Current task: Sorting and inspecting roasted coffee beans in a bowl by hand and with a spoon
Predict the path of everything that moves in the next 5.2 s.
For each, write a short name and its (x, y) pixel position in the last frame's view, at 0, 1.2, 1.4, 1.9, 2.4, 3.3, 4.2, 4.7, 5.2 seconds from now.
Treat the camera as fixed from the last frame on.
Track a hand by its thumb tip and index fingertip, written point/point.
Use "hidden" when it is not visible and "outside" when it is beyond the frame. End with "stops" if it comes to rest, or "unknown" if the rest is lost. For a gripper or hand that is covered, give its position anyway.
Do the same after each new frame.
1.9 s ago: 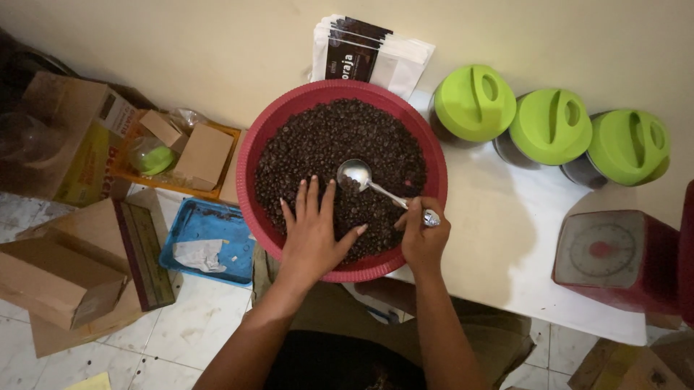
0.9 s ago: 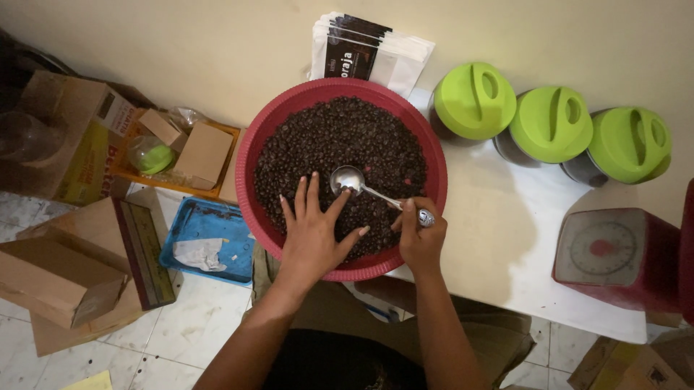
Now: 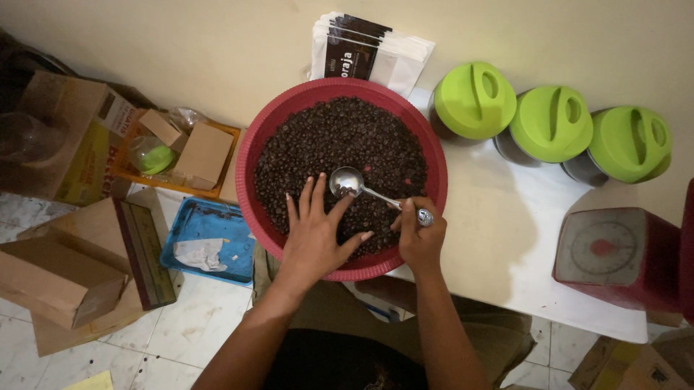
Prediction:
metal spoon: (375, 195) (375, 196) (375, 196) (388, 196) (485, 214) outside (419, 170) (375, 191) (374, 194)
left hand: (365, 237)/(351, 196) (364, 235)/(346, 190) (365, 235)/(347, 187) (366, 234)/(344, 184) (411, 243)/(397, 200) (412, 242)/(408, 203) (349, 219)/(312, 179) (358, 231)/(327, 182) (357, 230)/(331, 181)
right hand: (409, 200)/(399, 208) (410, 201)/(399, 208) (411, 201)/(400, 207) (424, 203)/(412, 208) (526, 239)/(510, 241) outside (430, 190)/(427, 188) (387, 194)/(380, 200) (388, 199)/(384, 199)

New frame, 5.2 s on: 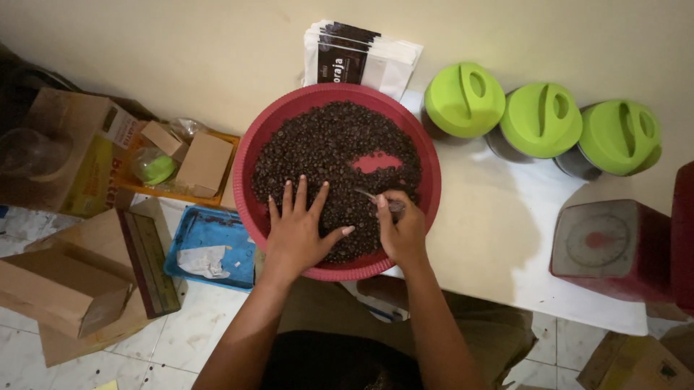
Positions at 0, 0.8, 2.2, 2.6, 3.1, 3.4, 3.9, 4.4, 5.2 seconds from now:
metal spoon: (369, 195) (371, 194) (373, 190) (373, 190) (377, 183) (372, 186) (374, 184) (369, 186) (360, 194)
right hand: (382, 200)/(378, 200) (397, 197)/(391, 200) (396, 198)/(391, 200) (396, 198)/(392, 199) (402, 197)/(396, 199) (399, 197)/(395, 199) (401, 197)/(395, 199) (391, 201)/(387, 201) (386, 205)/(380, 207)

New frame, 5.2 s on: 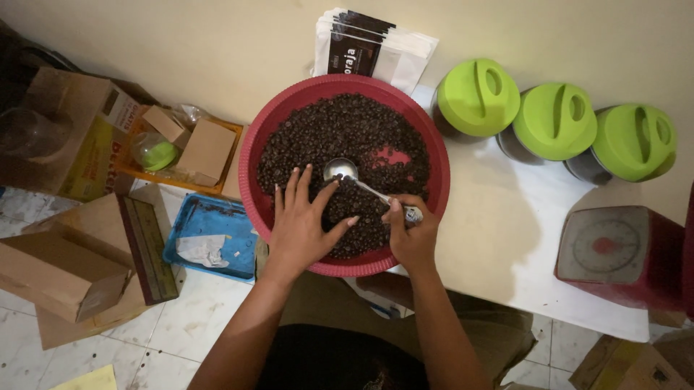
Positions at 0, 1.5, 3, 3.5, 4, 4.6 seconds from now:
left hand: (352, 222)/(336, 183) (355, 223)/(335, 175) (348, 214)/(330, 187) (348, 218)/(334, 185) (352, 222)/(341, 183) (349, 212)/(325, 168)

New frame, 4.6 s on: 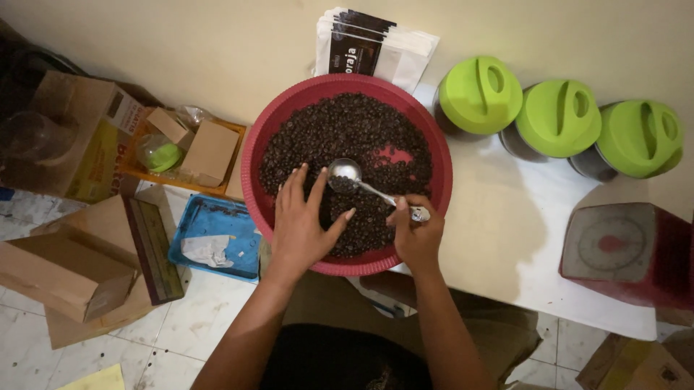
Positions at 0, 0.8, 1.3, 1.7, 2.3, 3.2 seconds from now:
metal spoon: (373, 191) (524, 224) outside outside (467, 210) (386, 197)
left hand: (351, 212)/(326, 169) (430, 238)/(417, 199) (420, 238)/(416, 204) (417, 237)/(416, 203) (380, 226)/(370, 189) (376, 230)/(353, 180)
right hand: (401, 201)/(394, 204) (567, 252)/(549, 253) outside outside (487, 251)/(484, 235) (403, 196)/(395, 202)

